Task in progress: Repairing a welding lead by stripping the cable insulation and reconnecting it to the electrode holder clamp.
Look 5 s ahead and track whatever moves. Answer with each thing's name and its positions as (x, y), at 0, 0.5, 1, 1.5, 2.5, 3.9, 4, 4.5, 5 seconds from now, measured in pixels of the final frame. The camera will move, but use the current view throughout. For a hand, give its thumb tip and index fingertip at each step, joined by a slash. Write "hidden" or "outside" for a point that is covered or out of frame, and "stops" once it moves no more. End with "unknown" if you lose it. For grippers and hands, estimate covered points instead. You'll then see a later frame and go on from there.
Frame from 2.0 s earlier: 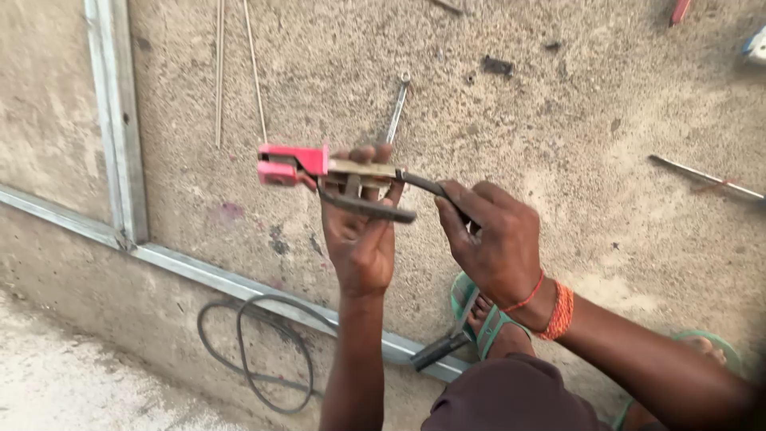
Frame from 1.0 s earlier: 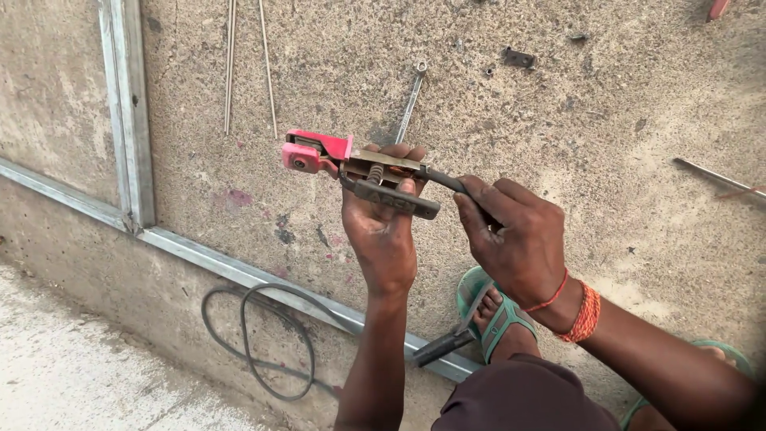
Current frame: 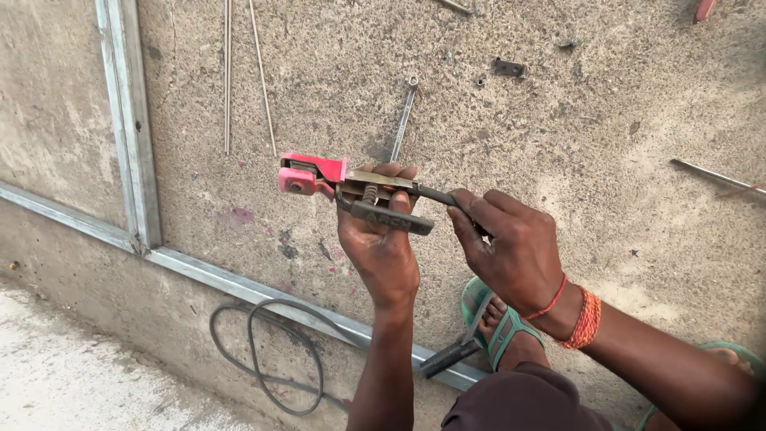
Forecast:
electrode holder clamp with pink jaws: (354, 190) (338, 200) (354, 191) (359, 191) (362, 190) (389, 192) stops
grey welding cable: (440, 196) (439, 201) (448, 196) (446, 195) (452, 192) (486, 188) (485, 188) (490, 194) (492, 196)
left hand: (403, 195)/(369, 167) (388, 196)/(357, 176) (403, 192)/(370, 168) (406, 187)/(383, 169) (406, 187)/(386, 171) (430, 195)/(413, 167) (430, 195)/(414, 167) (437, 193)/(419, 171) (436, 191)/(421, 173)
right hand: (454, 216)/(454, 194) (461, 221)/(459, 198) (468, 216)/(466, 196) (467, 216)/(462, 189) (470, 211)/(468, 188) (469, 194)/(470, 176) (471, 193)/(476, 179) (472, 197)/(479, 185) (473, 199)/(480, 187)

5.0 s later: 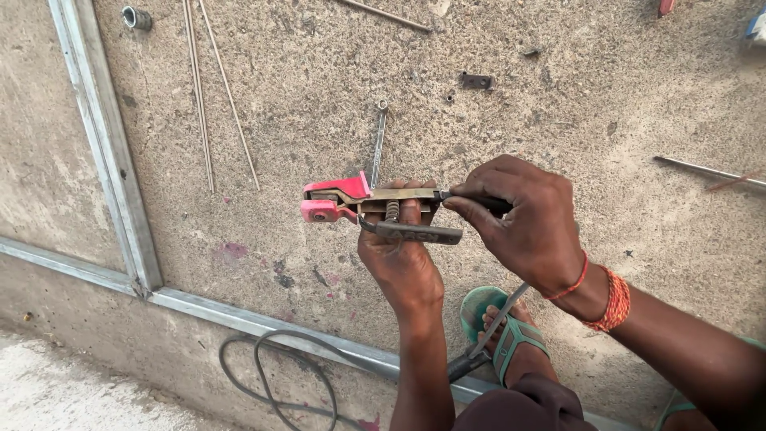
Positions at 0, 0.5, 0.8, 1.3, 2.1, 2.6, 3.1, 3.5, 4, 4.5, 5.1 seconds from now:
electrode holder clamp with pink jaws: (378, 206) (378, 207) (380, 201) (399, 187) (394, 175) (394, 175) (394, 175) (394, 175) (394, 175) (394, 175) hidden
grey welding cable: (469, 199) (470, 199) (474, 198) (476, 194) (592, 163) (712, 243) (675, 222) outside outside outside outside
left hand: (414, 201)/(398, 184) (413, 203)/(398, 188) (415, 199)/(401, 181) (418, 190)/(416, 182) (528, 174)/(526, 159) outside (751, 247)/(747, 241) outside outside outside outside
right hand: (450, 204)/(456, 192) (450, 208)/(453, 191) (454, 206)/(459, 191) (474, 197)/(469, 189) (578, 139)/(560, 126) outside outside outside outside outside outside

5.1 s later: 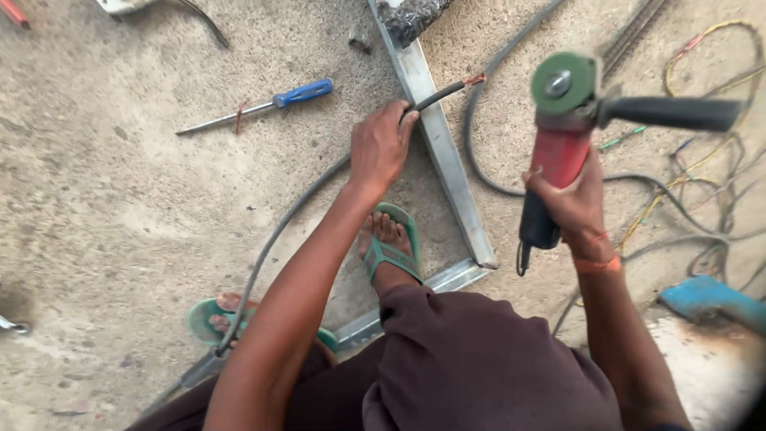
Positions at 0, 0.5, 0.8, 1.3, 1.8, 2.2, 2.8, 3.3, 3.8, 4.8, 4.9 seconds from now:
grey welding cable: (383, 132) (390, 117) (391, 118) (391, 118) (398, 119) (403, 117) (400, 115) (403, 124) (405, 118) (416, 107) (414, 109)
red angle grinder with green disc: (560, 146) (514, 133) (512, 130) (512, 125) (518, 126) (522, 125) (518, 128) (525, 129) (526, 131) stops
left hand: (413, 112)/(397, 99) (421, 103)/(413, 95) (424, 101)/(416, 93) (422, 100)/(414, 96) (423, 92)/(414, 108) (432, 94)/(420, 114) (431, 95)/(419, 113) (437, 100)/(420, 98) (437, 96)/(426, 108) (436, 84)/(436, 116) (433, 86)/(437, 113)
right hand: (525, 176)/(553, 141) (491, 165)/(529, 124) (493, 161)/(529, 121) (493, 157)/(529, 116) (499, 157)/(537, 116) (503, 156)/(542, 113) (500, 157)/(539, 111) (503, 156)/(543, 117) stops

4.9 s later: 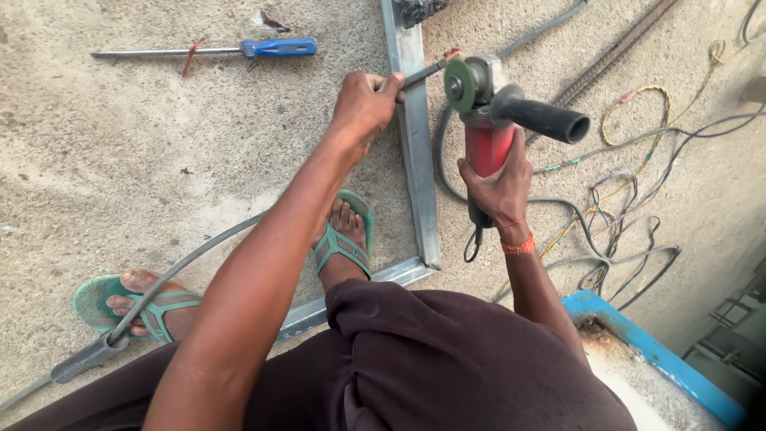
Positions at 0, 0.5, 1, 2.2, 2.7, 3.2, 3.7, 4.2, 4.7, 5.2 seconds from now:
grey welding cable: (381, 96) (383, 91) (389, 103) (383, 103) (330, 96) outside (103, 220) (85, 268) (72, 250) (62, 275)
red angle grinder with green disc: (488, 138) (489, 133) (515, 122) (547, 102) (536, 94) (508, 87) (487, 159) stops
left hand: (401, 76)/(401, 104) (402, 76)/(405, 103) (413, 89)/(390, 83) (414, 107)/(387, 72) (317, 111)/(322, 88) outside (113, 233)/(114, 220) (120, 274)/(103, 239) (104, 265)/(86, 234) (114, 266)/(109, 260)
right hand: (461, 161)/(502, 126) (462, 157)/(502, 120) (488, 146)/(499, 129) (534, 107)/(513, 105) (530, 100)/(503, 100) (475, 103)/(492, 117) (297, 175)/(294, 147) (137, 218)/(128, 200) (176, 171)/(169, 162) (117, 280)/(44, 251)

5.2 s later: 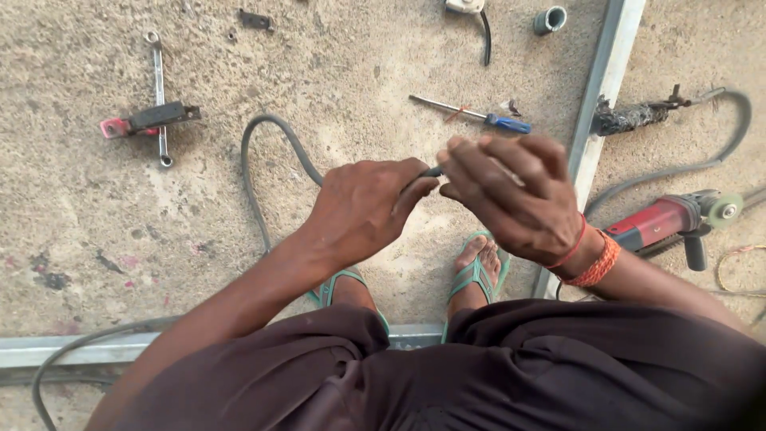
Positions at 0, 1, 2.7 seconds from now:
grey welding cable: (413, 178) (413, 289) (284, 214)
left hand: (434, 186)/(418, 184) (405, 299)/(408, 310) (246, 225)/(253, 213)
right hand: (444, 192)/(442, 158) (448, 263)/(453, 253) (308, 210)/(351, 232)

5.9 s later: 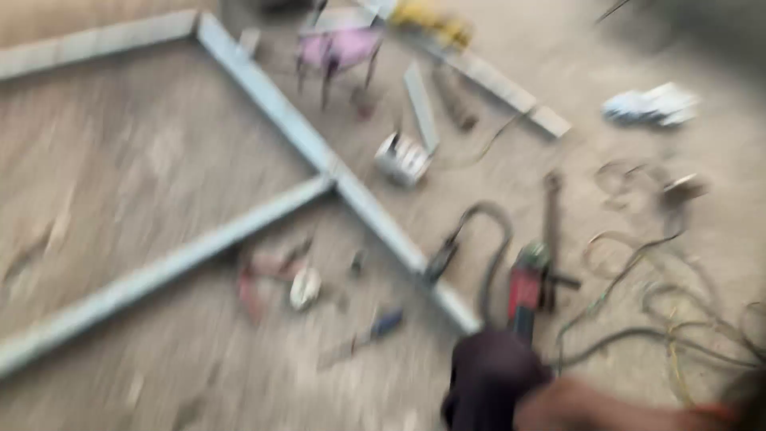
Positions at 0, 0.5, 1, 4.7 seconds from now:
grey welding cable: hidden (322, 370) (352, 371) hidden
right hand: (682, 336)/(645, 301) (384, 318)/(362, 275) (378, 296)/(373, 308) unknown

